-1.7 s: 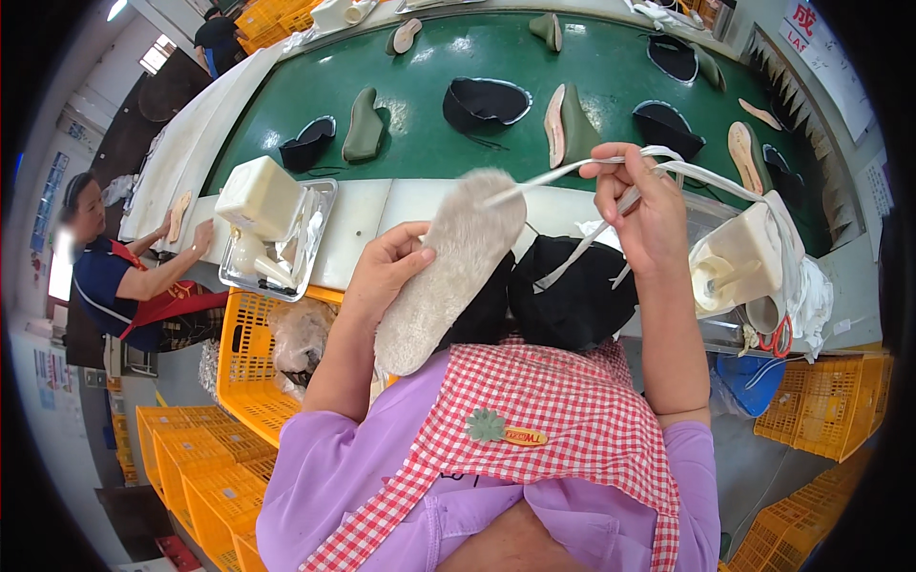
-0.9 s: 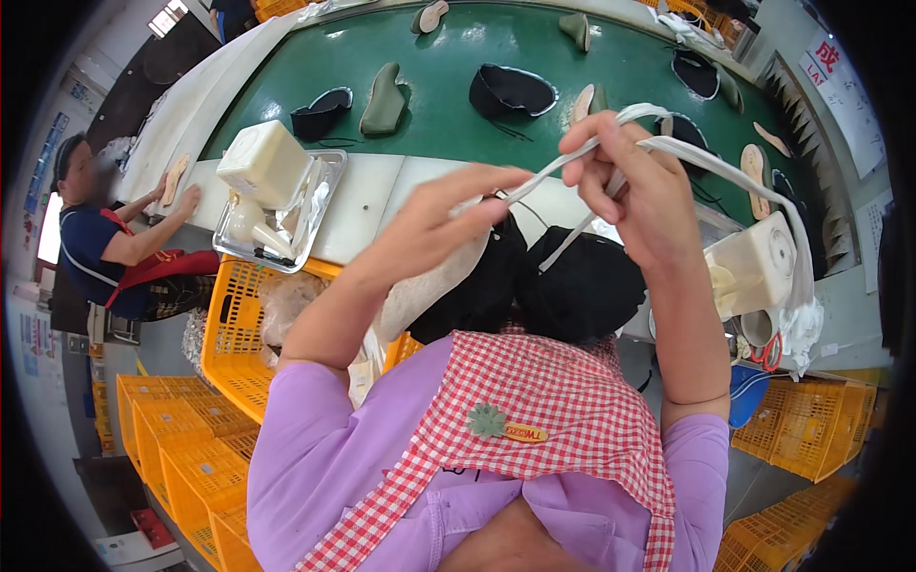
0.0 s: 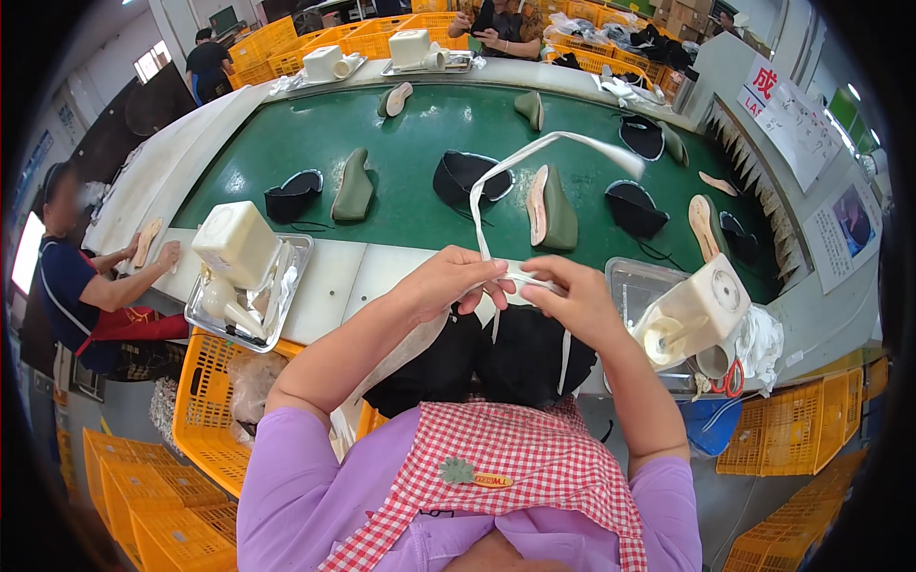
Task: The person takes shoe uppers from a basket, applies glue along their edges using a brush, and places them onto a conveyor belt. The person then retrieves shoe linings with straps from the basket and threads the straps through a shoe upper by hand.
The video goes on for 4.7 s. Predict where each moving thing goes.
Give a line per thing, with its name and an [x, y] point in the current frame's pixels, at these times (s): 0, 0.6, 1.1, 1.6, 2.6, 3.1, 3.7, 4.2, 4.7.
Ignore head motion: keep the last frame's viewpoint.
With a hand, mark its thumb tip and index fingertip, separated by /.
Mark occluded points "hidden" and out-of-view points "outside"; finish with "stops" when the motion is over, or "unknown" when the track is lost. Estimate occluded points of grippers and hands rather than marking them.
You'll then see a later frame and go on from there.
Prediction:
white strap: [501, 265] [503, 310] [492, 269] [469, 305] [470, 257] [463, 272] [493, 344] [497, 307] [476, 312]
left hand: [504, 264]/[510, 288] [508, 310]/[521, 305] [460, 238]/[498, 249] [391, 283]/[404, 304] [497, 298]/[504, 310] [494, 290]/[496, 288] [505, 319]/[509, 309] [446, 306]/[437, 316] [388, 304]/[410, 319]
right hand: [530, 284]/[524, 277] [511, 296]/[501, 270] [590, 239]/[569, 245] [588, 263]/[575, 270] [535, 240]/[505, 231] [495, 340]/[496, 330] [499, 307]/[487, 293] [539, 289]/[538, 289] [520, 310]/[516, 310]

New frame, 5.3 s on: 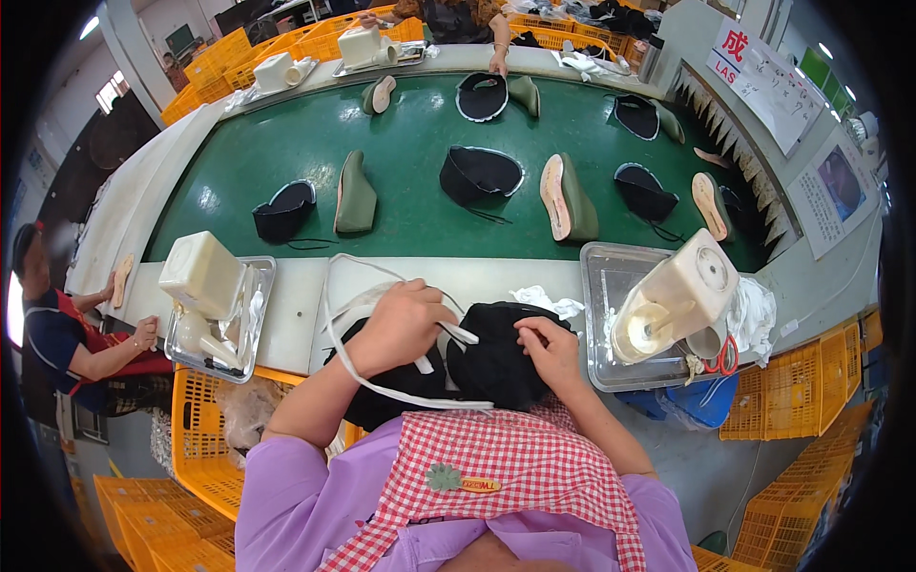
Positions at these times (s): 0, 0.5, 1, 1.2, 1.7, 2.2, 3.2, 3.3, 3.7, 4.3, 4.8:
fuzzy beige insole: [361, 310] [349, 309] [379, 296] stops
white strap: [351, 336] [313, 338] [337, 318] stops
black shoe upper with cord: [501, 352] [416, 275] [436, 288] stops
left hand: [433, 330]/[449, 317] [335, 306]/[332, 298] [365, 287]/[367, 280] [360, 285]/[367, 278] [357, 283]/[366, 275] stops

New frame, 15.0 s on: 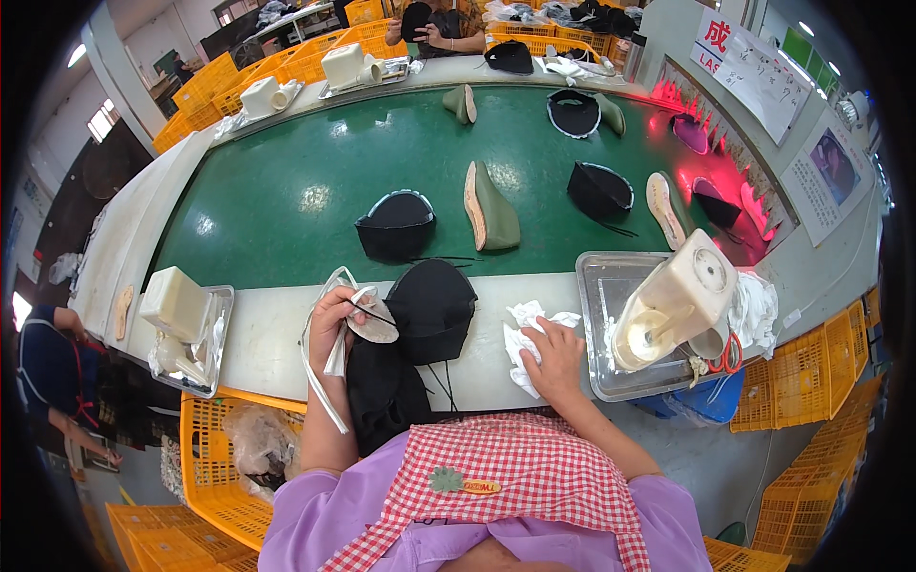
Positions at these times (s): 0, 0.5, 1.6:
left hand: [349, 305]/[358, 300] [349, 305]/[358, 300] [378, 315]/[383, 288]

